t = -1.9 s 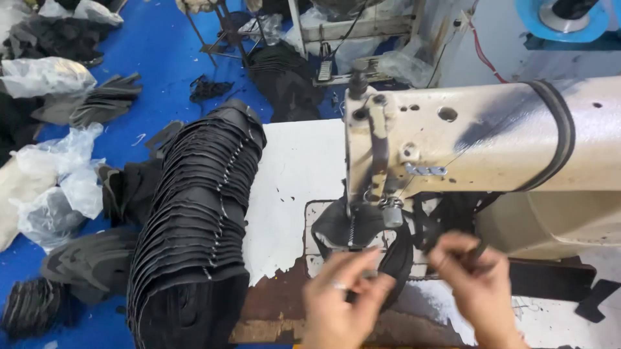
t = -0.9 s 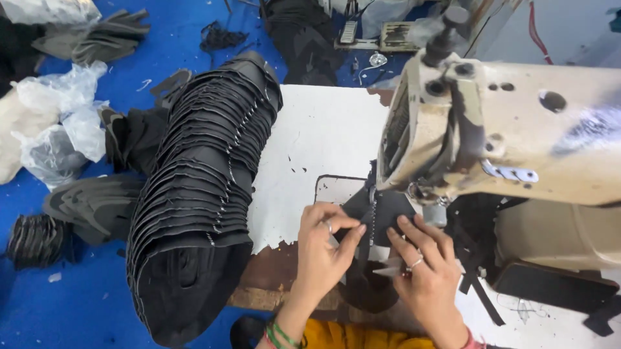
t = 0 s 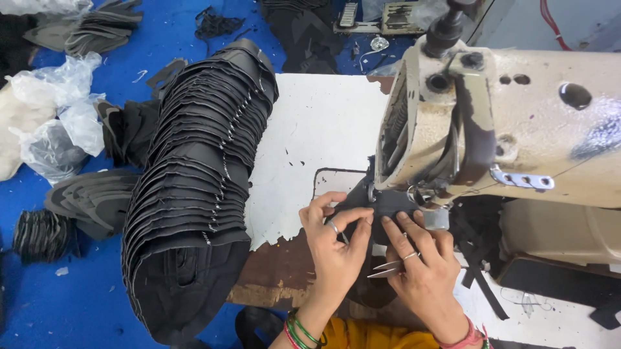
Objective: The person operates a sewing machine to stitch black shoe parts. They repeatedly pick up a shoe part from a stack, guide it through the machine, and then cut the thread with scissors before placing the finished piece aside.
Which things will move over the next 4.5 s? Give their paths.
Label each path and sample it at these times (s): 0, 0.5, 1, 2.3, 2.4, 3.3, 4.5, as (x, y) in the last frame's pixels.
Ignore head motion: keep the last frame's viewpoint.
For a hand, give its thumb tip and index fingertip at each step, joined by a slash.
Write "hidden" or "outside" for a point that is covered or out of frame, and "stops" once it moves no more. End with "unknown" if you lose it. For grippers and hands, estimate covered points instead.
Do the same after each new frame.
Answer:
black shoe upper: (376, 228) (375, 229) (375, 228) (366, 220) (366, 220) (376, 208) (369, 216)
small metal scissors: (387, 269) (382, 265) (384, 266) (376, 259) (380, 260) (392, 265) (391, 258)
black fabric strip: (367, 242) (369, 240) (371, 241) (368, 233) (368, 232) (378, 233) (371, 240)
left hand: (367, 220)/(369, 211) (361, 225)/(360, 203) (370, 212)/(358, 180) (370, 204)/(365, 173) (370, 202)/(364, 171) (363, 241)/(373, 220) (367, 238)/(372, 232)
right hand: (398, 245)/(387, 221) (405, 261)/(380, 215) (408, 261)/(379, 212) (398, 249)/(382, 205) (398, 253)/(381, 208) (394, 234)/(389, 219) (395, 232)/(388, 213)

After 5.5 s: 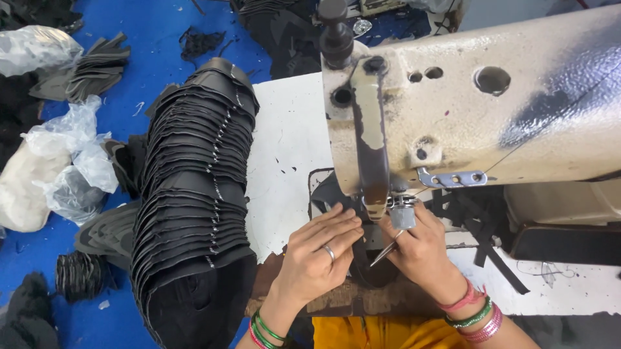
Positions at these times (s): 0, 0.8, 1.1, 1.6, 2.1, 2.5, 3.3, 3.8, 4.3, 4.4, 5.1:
black shoe upper: (357, 215) (359, 221) (352, 223) (337, 213) (333, 200) (328, 192) (341, 211) (338, 214) (342, 211) (342, 211) (340, 201)
small metal scissors: (384, 253) (392, 240) (396, 252) (406, 277) (387, 249) (390, 248) (411, 271) (373, 272) (373, 271) (373, 271) (374, 260)
black fabric strip: (361, 244) hidden hidden (375, 195) hidden hidden hidden hidden hidden hidden hidden
left hand: (350, 240)/(359, 231) (333, 206)/(350, 195) (362, 174)/(364, 177) (347, 207)/(334, 188) (348, 200)/(327, 179) (339, 196)/(321, 180) (340, 234)/(331, 211) (338, 233)/(342, 223) (339, 231)/(344, 219) (340, 231)/(343, 215) (343, 224)/(343, 208)
right hand: (389, 233)/(382, 218) (396, 224)/(387, 207) (400, 224)/(378, 194) (404, 243)/(388, 216) (407, 244)/(375, 197) (405, 243)/(396, 224) (399, 234)/(401, 233) (379, 254)/(358, 224) (388, 260)/(359, 220) (388, 261)/(360, 219) (393, 260)/(362, 210)

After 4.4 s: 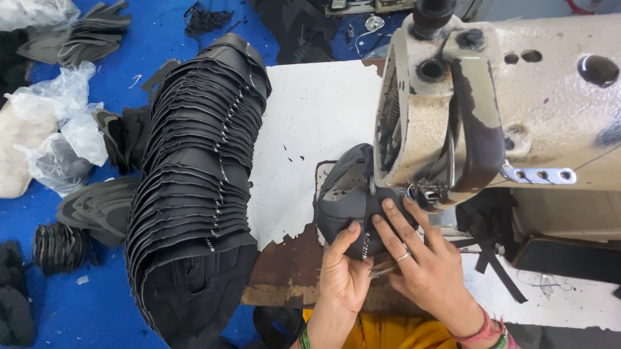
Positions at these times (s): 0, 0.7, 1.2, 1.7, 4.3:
black shoe upper: (359, 206) (356, 196) (358, 195) (355, 194) (340, 145)
black shoe upper: (196, 285) (196, 285) (196, 285) (196, 285) (353, 296)
small metal scissors: (384, 269) (386, 258) (387, 266) (385, 254) hidden
left hand: (352, 226)/(354, 211) (355, 219)/(354, 203) (355, 215)/(345, 197) (355, 208)/(346, 190) outside
right hand: (399, 260)/(377, 215) (403, 259)/(380, 206) (400, 250)/(383, 215) (403, 252)/(379, 207) (446, 300)/(428, 290)

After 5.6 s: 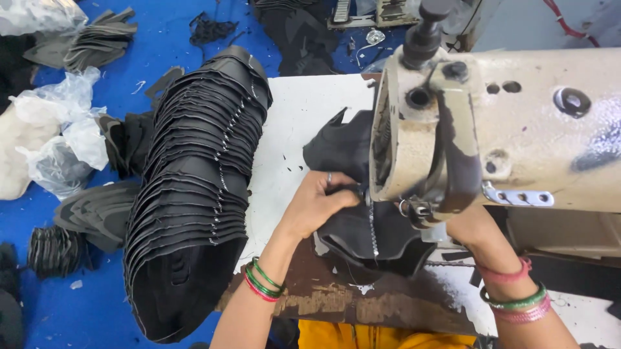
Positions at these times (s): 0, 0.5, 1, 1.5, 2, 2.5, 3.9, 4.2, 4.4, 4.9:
black shoe upper: (342, 147) (344, 135) hidden hidden hidden hidden hidden hidden hidden hidden
black shoe upper: (374, 233) (368, 229) (368, 229) (368, 229) (368, 229) (368, 229) (368, 229) (368, 229) (368, 229) (368, 222)
small metal scissors: hidden hidden hidden hidden hidden hidden hidden hidden (420, 276) (379, 278)
black fabric strip: hidden hidden hidden hidden hidden hidden (407, 261) (347, 278) (336, 254) (355, 238)
left hand: (355, 199)/(360, 197) (344, 141)/(343, 128) (392, 118)/(398, 77) (386, 78)/(381, 40) (334, 151)/(322, 122) (336, 241)/(343, 240) (386, 285)/(381, 279) (340, 257)/(336, 249) (335, 226)/(324, 224) (352, 219)/(347, 218)
right hand: (404, 209)/(409, 197) (475, 212)/(475, 188) (449, 191)/(433, 167) (458, 194)/(445, 180) (453, 190)/(454, 182) (436, 204)/(435, 186) unknown

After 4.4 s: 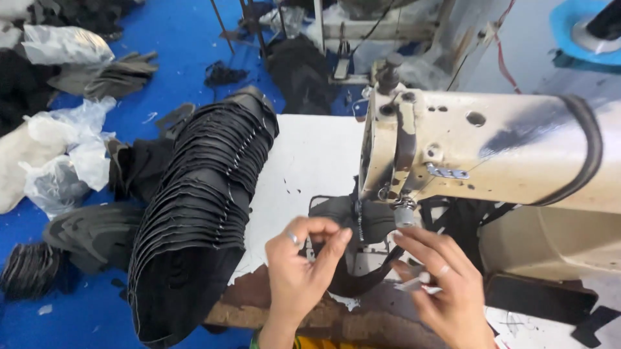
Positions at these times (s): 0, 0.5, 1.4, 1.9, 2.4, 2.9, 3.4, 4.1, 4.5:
black shoe upper: (354, 238) (368, 240) (369, 241) (368, 237) (365, 241) (368, 247) (370, 240) (358, 230) (356, 230)
small metal scissors: (412, 282) (376, 291) (377, 272) (376, 271) (374, 274) (374, 277) (360, 276) (364, 263) (367, 268)
black fabric strip: (344, 257) (358, 252) (369, 249) (369, 250) (368, 256) (368, 262) (364, 256) (362, 245) (359, 245)
left hand: (345, 233)/(336, 231) (355, 236)/(351, 235) (366, 231)/(359, 226) (361, 239)/(363, 228) (362, 229)/(351, 200) (362, 232)/(353, 202) (360, 234)/(356, 201) (364, 225)/(361, 198) (362, 224)/(361, 195)
right hand: (402, 269)/(400, 239) (388, 277)/(375, 251) (399, 271)/(375, 231) (398, 272)/(372, 231) (397, 270)/(372, 233) (393, 274)/(372, 237) (383, 274)/(369, 236) (385, 259)/(372, 223) (379, 252)/(371, 226)

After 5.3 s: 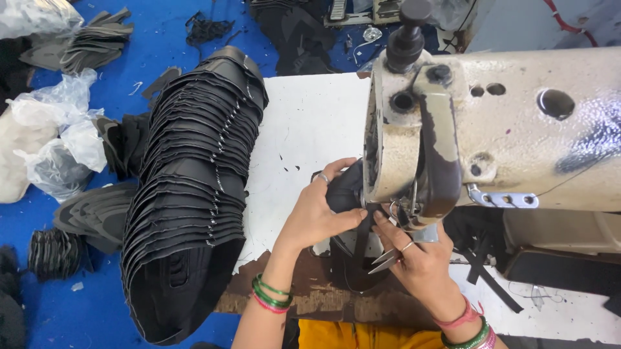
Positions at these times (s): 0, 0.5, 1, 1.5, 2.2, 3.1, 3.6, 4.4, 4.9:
black shoe upper: (357, 221) (357, 227) (359, 214) (363, 216) (364, 236) (348, 199) (357, 216) (356, 223) (355, 221)
small metal scissors: (386, 261) (393, 259) (389, 257) (388, 245) (408, 247) (396, 255) (389, 265) (375, 282) (378, 283)
black fabric strip: (362, 238) (370, 248) (370, 255) (372, 245) hidden (381, 200) (373, 196) (359, 190) (361, 189)
left hand: (363, 215)/(353, 165) (356, 228)/(361, 219) (358, 240)/(365, 232) (360, 223)/(367, 216) (356, 162)/(357, 145) (356, 196)/(338, 180) (321, 195)/(332, 187) (344, 240)/(347, 227) (348, 240)/(344, 225)
right hand: (379, 229)/(377, 214) (384, 229)/(382, 218) (392, 233)/(378, 211) (395, 235)/(385, 215) (404, 231)/(396, 212) (415, 254)/(390, 208) (417, 233)/(411, 231) (392, 263)/(366, 231) (395, 266)/(369, 228)

